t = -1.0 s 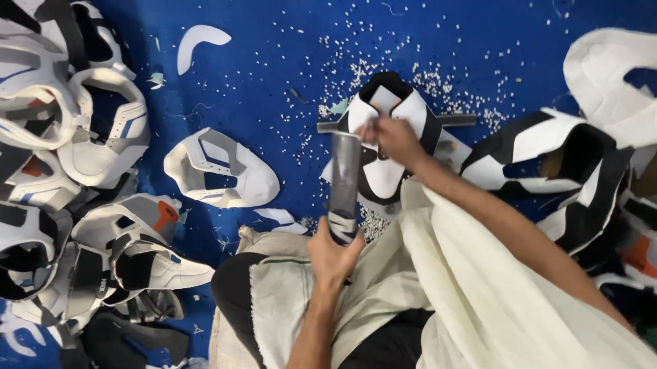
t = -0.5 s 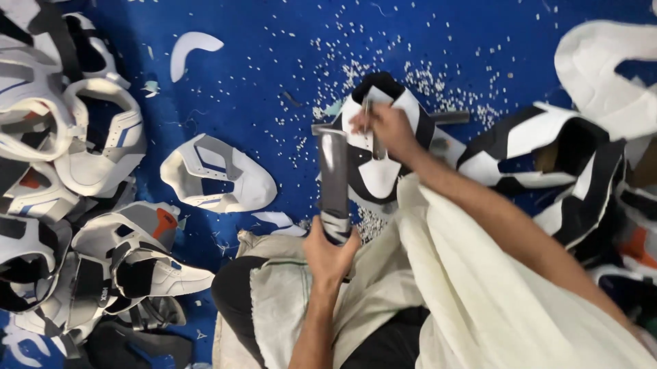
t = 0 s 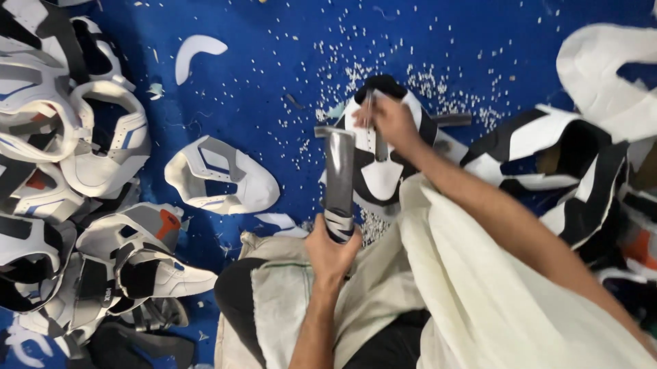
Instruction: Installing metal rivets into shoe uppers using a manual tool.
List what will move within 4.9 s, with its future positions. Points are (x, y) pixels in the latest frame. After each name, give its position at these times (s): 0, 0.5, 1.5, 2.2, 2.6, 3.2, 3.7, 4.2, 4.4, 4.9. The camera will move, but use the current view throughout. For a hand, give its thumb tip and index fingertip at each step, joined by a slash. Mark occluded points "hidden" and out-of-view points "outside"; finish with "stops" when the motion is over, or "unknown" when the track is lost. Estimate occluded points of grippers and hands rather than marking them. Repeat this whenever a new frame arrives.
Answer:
flat metal striking bar with wrapped handle: (339, 184) (349, 184) (349, 241) (349, 241) (349, 241) (349, 241) (347, 238) (324, 233) (339, 263) (309, 248)
small metal punch: (370, 108) (377, 112) (611, 137) (444, 160) (409, 59) (407, 162) (387, 133) (383, 146) (381, 158) (388, 127)
black and white shoe upper: (384, 141) (384, 141) (188, 61) hidden hidden hidden hidden hidden hidden hidden
black and white shoe upper: (536, 152) (536, 152) (584, 88) (404, 175) (359, 55) (379, 136) stops
left hand: (357, 223)/(335, 216) (359, 224)/(333, 217) (263, 144)/(248, 141) (367, 178)/(390, 148) (336, 94)/(344, 69) (380, 212)/(381, 190) (346, 272)/(324, 237) (348, 289)/(302, 243) (369, 250)/(346, 233) (360, 267)/(331, 250)
right hand: (362, 106)/(358, 109) (368, 108)/(362, 104) (584, 134)/(594, 123) (444, 196)/(408, 146) (396, 77)/(382, 42) (410, 162)/(400, 151) (383, 144)/(378, 145) (384, 151)/(374, 147) (385, 158)/(370, 151) (385, 130)/(380, 131)

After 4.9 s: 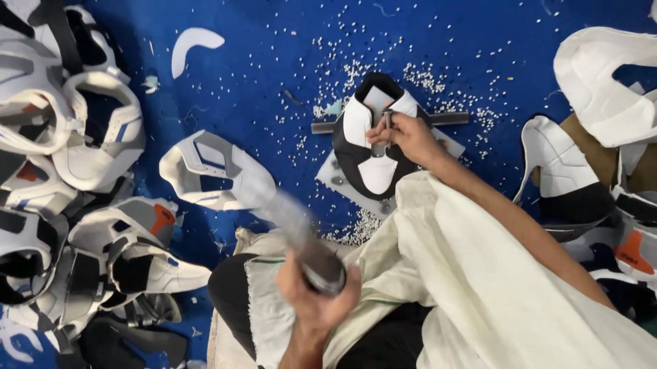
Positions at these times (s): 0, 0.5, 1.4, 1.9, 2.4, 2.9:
flat metal striking bar with wrapped handle: (303, 244) (354, 186) (371, 173) (373, 169) (337, 256) (310, 207)
small metal punch: (387, 125) (390, 116) hidden hidden (395, 101) (363, 126)
left hand: (356, 265)/(327, 247) (369, 233)/(348, 219) (371, 220)/(351, 215) (371, 215)/(349, 206) (371, 224)/(349, 211) (346, 244)/(326, 234)
right hand: (384, 128)/(379, 129) (385, 128)/(379, 127) (387, 130)/(375, 126) (394, 119)/(379, 115) (393, 107)/(387, 104) (364, 129)/(358, 129)

